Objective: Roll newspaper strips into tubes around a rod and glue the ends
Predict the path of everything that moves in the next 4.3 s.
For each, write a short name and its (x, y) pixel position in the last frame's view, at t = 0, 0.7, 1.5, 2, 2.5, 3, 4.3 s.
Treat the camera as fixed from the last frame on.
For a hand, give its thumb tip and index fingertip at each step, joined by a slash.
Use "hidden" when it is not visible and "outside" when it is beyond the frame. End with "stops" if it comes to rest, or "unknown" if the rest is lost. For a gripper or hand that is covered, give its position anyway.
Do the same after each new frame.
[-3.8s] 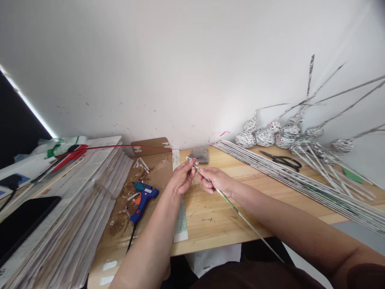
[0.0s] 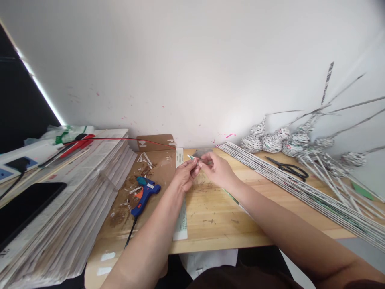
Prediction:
rolled newspaper tube with green patch: (236, 202) (234, 210) (235, 211) (233, 211) (233, 213) (234, 207) (235, 208)
left hand: (198, 159)/(197, 160) (195, 158)/(196, 159) (196, 158)/(198, 158) (197, 158)/(198, 159) (196, 157)/(198, 159) (191, 155)/(193, 157) (188, 155)/(191, 157)
right hand: (200, 164)/(200, 163) (203, 173)/(205, 181) (198, 172)/(200, 173) (202, 162)/(200, 175) (203, 171)/(206, 180) (212, 178)/(212, 191) (216, 182)/(219, 197)

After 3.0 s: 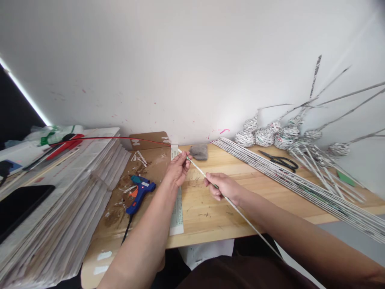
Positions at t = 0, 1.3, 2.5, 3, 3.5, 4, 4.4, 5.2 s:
right hand: (206, 173)/(207, 186) (210, 177)/(213, 191) (200, 168)/(204, 179) (192, 162)/(193, 173) (194, 169)/(196, 179) (198, 171)/(201, 180) (197, 169)/(200, 181) (189, 164)/(192, 172)

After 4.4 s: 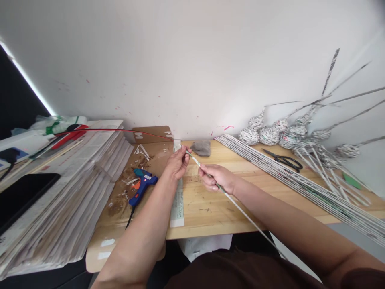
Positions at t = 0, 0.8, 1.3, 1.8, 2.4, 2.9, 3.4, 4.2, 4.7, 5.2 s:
rolled newspaper tube with green patch: (226, 193) (225, 194) (226, 193) (224, 191) (228, 197) (224, 195) (222, 194) (221, 195) (219, 192) (218, 191)
right hand: (200, 164)/(202, 176) (192, 159)/(194, 168) (198, 164)/(201, 175) (202, 164)/(203, 177) (204, 171)/(207, 184) (206, 170)/(206, 184) (201, 169)/(201, 180) (197, 166)/(198, 179) (193, 158)/(194, 170) (193, 161)/(197, 175)

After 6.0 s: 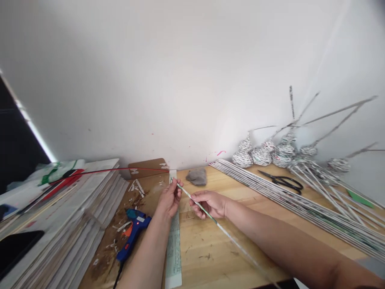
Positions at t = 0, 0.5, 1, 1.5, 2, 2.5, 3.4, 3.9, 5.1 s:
rolled newspaper tube with green patch: (217, 223) (221, 225) (228, 227) (227, 224) (222, 231) (225, 228) (219, 228) (215, 222) (213, 223)
left hand: (175, 180)/(179, 181) (183, 181)/(186, 183) (186, 182)/(190, 184) (185, 182)/(188, 184) (182, 181)/(186, 183) (184, 181)/(187, 184) (178, 179)/(182, 181) (173, 178)/(178, 180) (169, 176)/(175, 179)
right hand: (191, 197)/(192, 204) (191, 191)/(193, 200) (192, 190)/(194, 201) (192, 191)/(194, 203) (191, 193)/(194, 207) (191, 192)/(192, 206) (190, 194)/(200, 209) (190, 195)/(196, 209) (189, 200)/(195, 212)

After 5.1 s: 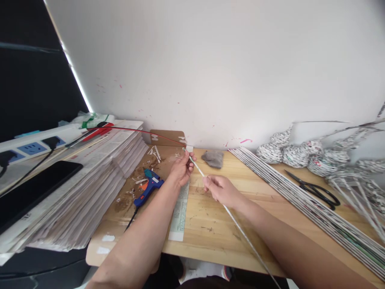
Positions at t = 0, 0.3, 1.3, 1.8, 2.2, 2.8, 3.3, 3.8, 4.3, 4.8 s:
rolled newspaper tube with green patch: (224, 206) (224, 202) (224, 206) (227, 210) (230, 211) (227, 207) (228, 211) (234, 213) (238, 236) (215, 280)
left hand: (189, 150)/(193, 155) (189, 151)/(194, 155) (194, 153)/(198, 158) (197, 155)/(201, 159) (199, 157)/(203, 160) (195, 153)/(197, 158) (197, 155)/(199, 160) (201, 158)/(204, 160) (190, 171)/(194, 171) (165, 208)/(172, 206)
right hand: (205, 177)/(208, 190) (206, 175)/(207, 192) (205, 176)/(207, 189) (205, 177)/(209, 187) (205, 176)/(209, 187) (204, 177)/(210, 189) (205, 175)/(208, 186) (208, 172)/(209, 184) (202, 187)/(203, 198) (175, 229)/(178, 236)

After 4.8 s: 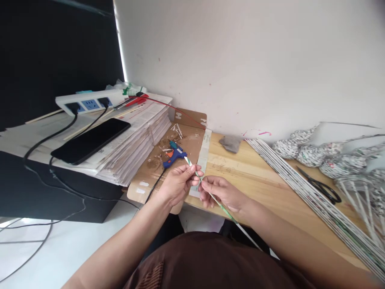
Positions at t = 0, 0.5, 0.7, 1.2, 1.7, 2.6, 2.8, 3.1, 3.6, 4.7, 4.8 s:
rolled newspaper tube with green patch: (232, 218) (214, 224) (210, 225) (205, 223) (197, 221) (179, 207) (180, 206) (181, 206) (188, 209) stops
blue hot glue gun: (176, 154) (176, 154) (176, 154) (176, 154) (176, 154) (185, 143) (192, 146) (202, 156) (209, 175) (205, 179) (206, 178)
left hand: (197, 167)/(200, 168) (192, 185)/(194, 179) (192, 185)/(193, 184) (184, 183)/(182, 183) (172, 181)/(174, 178) (150, 176)/(153, 176) (150, 172)/(153, 171) (155, 172)/(157, 170) (163, 172)/(163, 171) (165, 173)/(165, 168) (165, 172)/(165, 168)
right hand: (203, 183)/(202, 190) (184, 184)/(182, 178) (184, 180)/(184, 180) (180, 176)/(185, 181) (172, 173)/(176, 176) (176, 155)/(184, 155) (183, 162)/(195, 156) (191, 172)/(189, 167) (194, 190)/(191, 184) (192, 194)/(191, 195) (193, 194)/(192, 195)

